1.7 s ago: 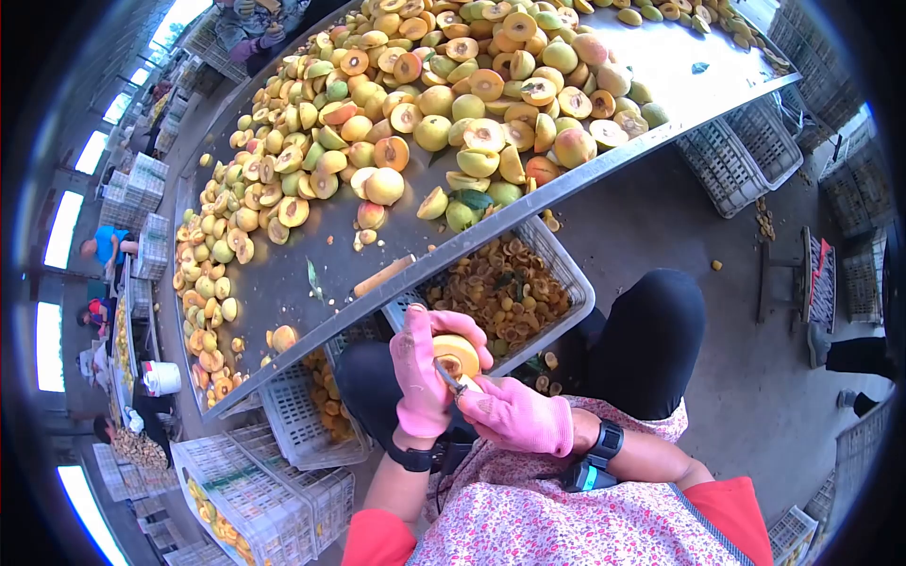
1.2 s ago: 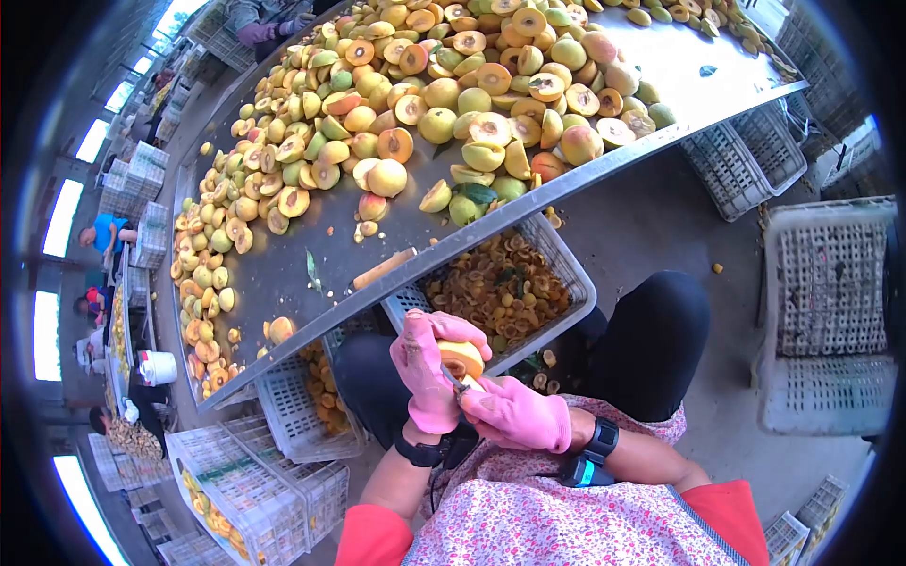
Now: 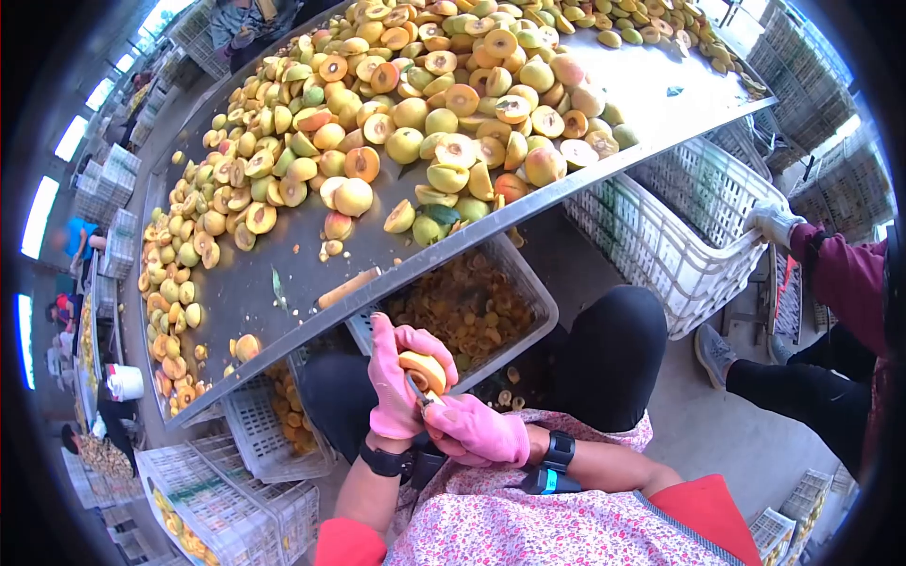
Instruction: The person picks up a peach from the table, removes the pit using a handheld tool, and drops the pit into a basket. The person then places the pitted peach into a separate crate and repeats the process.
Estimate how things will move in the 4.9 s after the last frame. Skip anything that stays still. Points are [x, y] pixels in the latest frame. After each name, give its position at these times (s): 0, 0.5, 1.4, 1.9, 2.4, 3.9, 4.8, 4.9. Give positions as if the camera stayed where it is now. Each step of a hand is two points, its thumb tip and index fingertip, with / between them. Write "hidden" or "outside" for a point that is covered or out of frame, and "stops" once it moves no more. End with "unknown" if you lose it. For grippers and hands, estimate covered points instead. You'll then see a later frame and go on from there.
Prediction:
pitting tool with metal loop: [426, 399] [434, 411] [466, 368] [472, 365] [470, 346] [458, 379] [428, 389] [428, 391]
yellow peach half: [422, 372] [422, 382] [330, 382] hidden hidden hidden hidden hidden
yellow-orange peach half: [353, 197] [353, 197] [353, 197] [353, 197] [352, 205] [441, 362] [408, 368] [409, 370]
left hand: [373, 316]/[431, 360] [368, 325]/[429, 370] [263, 361]/[317, 351] [299, 280]/[284, 251] [357, 198]/[358, 199] [400, 329]/[445, 342] [351, 339]/[416, 341] [354, 331]/[423, 347]
right hand: [429, 402]/[438, 433] [431, 423]/[430, 434] [457, 385]/[467, 361] [469, 380]/[479, 359] [464, 367]/[470, 345] [449, 397]/[470, 390] [421, 404]/[424, 395] [422, 406]/[424, 400]

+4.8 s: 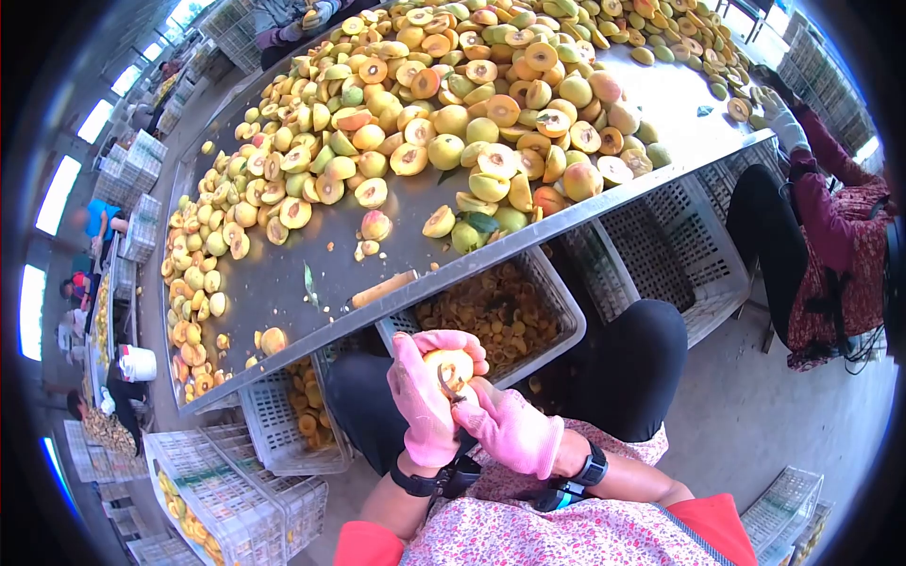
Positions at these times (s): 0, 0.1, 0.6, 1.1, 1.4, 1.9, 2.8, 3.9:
pitting tool with metal loop: [462, 392] [462, 394] [461, 396] [473, 397] [505, 373] [504, 366] [483, 377] [491, 400]
yellow-orange peach half: [447, 371] [449, 373] [453, 377] [458, 355] [303, 380] hidden hidden hidden
red-blushed peach half: [375, 225] [375, 225] [375, 225] [375, 225] [375, 225] [377, 224] [451, 347] [489, 387]
left hand: [392, 339]/[456, 345] [396, 331]/[462, 351] [427, 313]/[474, 366] [403, 301]/[475, 331] [282, 363]/[296, 356] [384, 238]/[380, 210] [473, 371]/[439, 306] [445, 351]/[484, 364]
right hand: [455, 407]/[456, 398] [456, 409]/[456, 403] [457, 406]/[463, 430] [484, 404]/[483, 439] [505, 387]/[518, 365] [504, 381]/[514, 358] [477, 397]/[488, 381] [483, 419]/[493, 395]

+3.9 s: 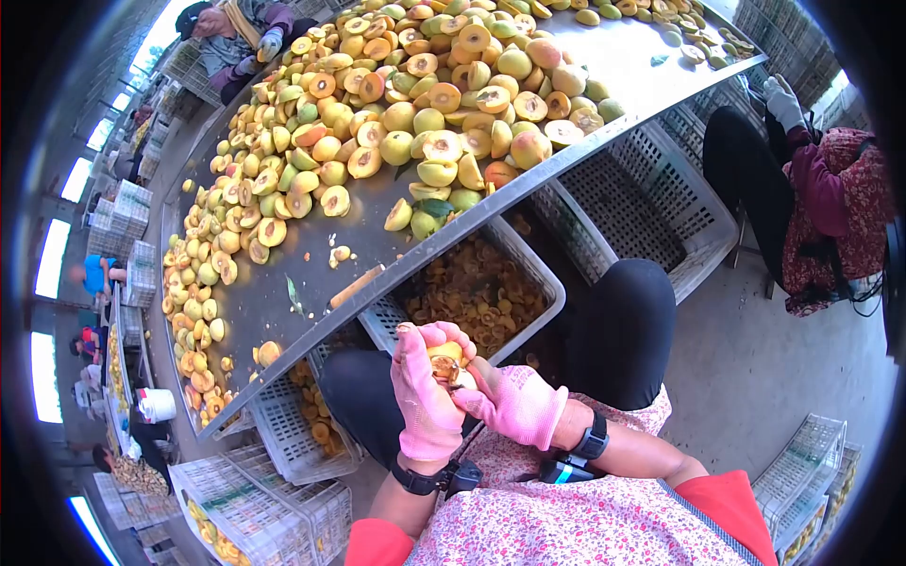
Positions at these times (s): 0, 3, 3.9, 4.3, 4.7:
pitting tool with metal loop: [462, 378] hidden [437, 354] [448, 355] [450, 360]
pale yellow peach half: [335, 201] hidden [436, 333] [445, 337] [446, 346]
left hand: [396, 332]/[441, 341] [378, 335]/[395, 324] [376, 318]/[406, 316] [386, 321]/[420, 320] [385, 327]/[428, 328]
right hand: [453, 396]/[466, 373] [440, 371]/[453, 361] [429, 371]/[454, 363] [440, 371]/[465, 361] [442, 376]/[465, 366]

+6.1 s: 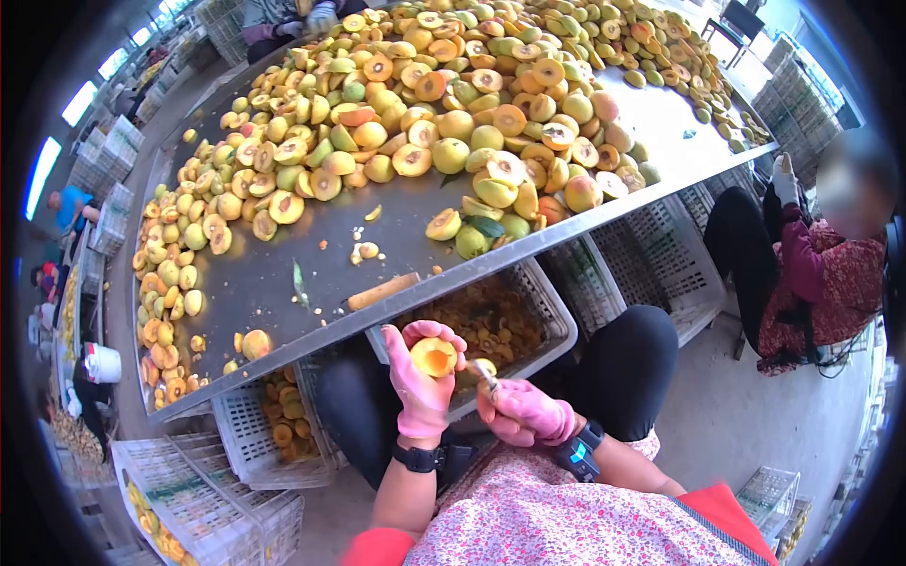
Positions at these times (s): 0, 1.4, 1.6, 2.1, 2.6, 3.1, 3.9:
pitting tool with metal loop: [488, 379] [478, 379] [485, 389] [484, 395] [480, 399] [469, 416] [471, 422]
yellow peach half: [286, 207] [403, 334] [462, 368] [466, 380] [465, 383] [458, 396] [464, 397]
left hand: [380, 329]/[432, 337] [363, 309]/[412, 304] [404, 352]/[453, 326] [405, 360]/[461, 343] [415, 359]/[453, 345] [392, 374]/[452, 363] [394, 368]/[459, 369]
right hand: [490, 390]/[487, 414] [477, 402]/[485, 387] [480, 412]/[490, 393] [480, 416]/[500, 402] [476, 421]/[497, 411] [469, 432]/[474, 424] [470, 435]/[466, 424]

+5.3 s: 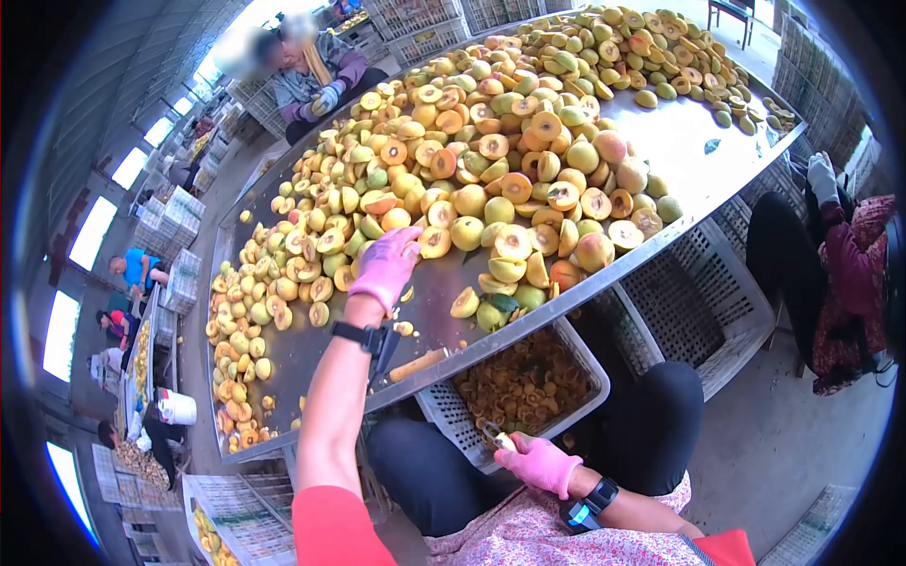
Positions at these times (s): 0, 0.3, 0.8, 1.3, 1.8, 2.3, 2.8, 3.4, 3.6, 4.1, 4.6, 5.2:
pitting tool with metal loop: [501, 441] [505, 440] [504, 435] [509, 447] [508, 455] [496, 468] [523, 417] [504, 432] [502, 434] [497, 446] [501, 452] [503, 456]
orange peach half: [433, 242] [435, 261] [484, 415] [493, 430] [496, 435] [478, 433] [332, 435] hidden hidden hidden hidden hidden
pale yellow peach half: [365, 272] [365, 272] [365, 272] [365, 272] [365, 272] [365, 272] [365, 272] [372, 281] [381, 318] [477, 431] [485, 437] [486, 443]
left hand: [417, 253]/[417, 234] [438, 273]/[430, 243] [448, 398]/[488, 384] [463, 428]/[487, 401] [469, 440]/[492, 407] [434, 433]/[479, 410] [324, 424]/[315, 412] [379, 286]/[362, 275] [397, 321]/[379, 306] [443, 424]/[479, 407] [458, 436]/[481, 413] [461, 430]/[490, 416]
right hand: [495, 454]/[506, 459] [499, 455]/[510, 452] [498, 454]/[511, 442] [501, 464]/[521, 456] [502, 465]/[503, 467] [507, 459]/[507, 495] [513, 429]/[509, 439] [496, 444]/[503, 453] [495, 448]/[503, 449] [491, 463]/[509, 455] [492, 468]/[512, 463] [495, 468]/[505, 469]

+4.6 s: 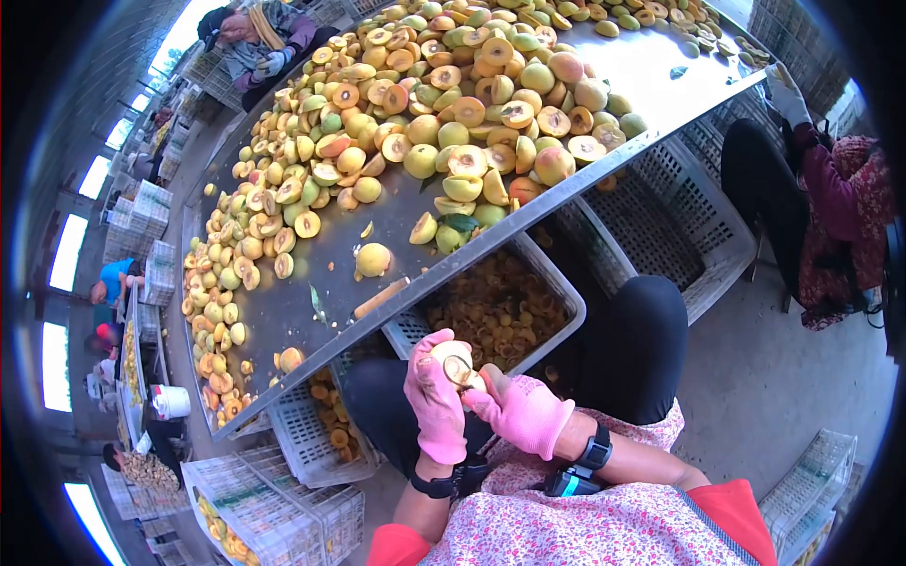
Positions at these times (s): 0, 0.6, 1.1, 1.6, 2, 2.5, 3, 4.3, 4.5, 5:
pitting tool with metal loop: [471, 379] [476, 385] [475, 397] [467, 404] [469, 405] [461, 405] [464, 404] [511, 355] [495, 354] [467, 366]
pale yellow peach half: [452, 362] [455, 369] [446, 386] [443, 389] [454, 389] [446, 388] [450, 385] hidden hidden hidden
round yellow peach half: [374, 259] [374, 259] [374, 259] [374, 259] [374, 259] [374, 259] [374, 259] [374, 257] [363, 249] [442, 353]
left hand: [419, 361]/[446, 338] [423, 355]/[456, 341] [419, 365]/[456, 345] [412, 366]/[450, 367] [426, 352]/[466, 373] [414, 374]/[455, 372] [412, 360]/[461, 371] [378, 270]/[371, 235] [378, 263]/[376, 243] [403, 336]/[446, 324]
right hand: [463, 396]/[486, 392] [467, 397]/[480, 399] [465, 410]/[481, 414] [461, 416]/[481, 409] [464, 418]/[481, 419] [465, 410]/[478, 437] [478, 402]/[484, 438] [514, 371]/[518, 356] [493, 372]/[499, 357] [458, 385]/[478, 377]

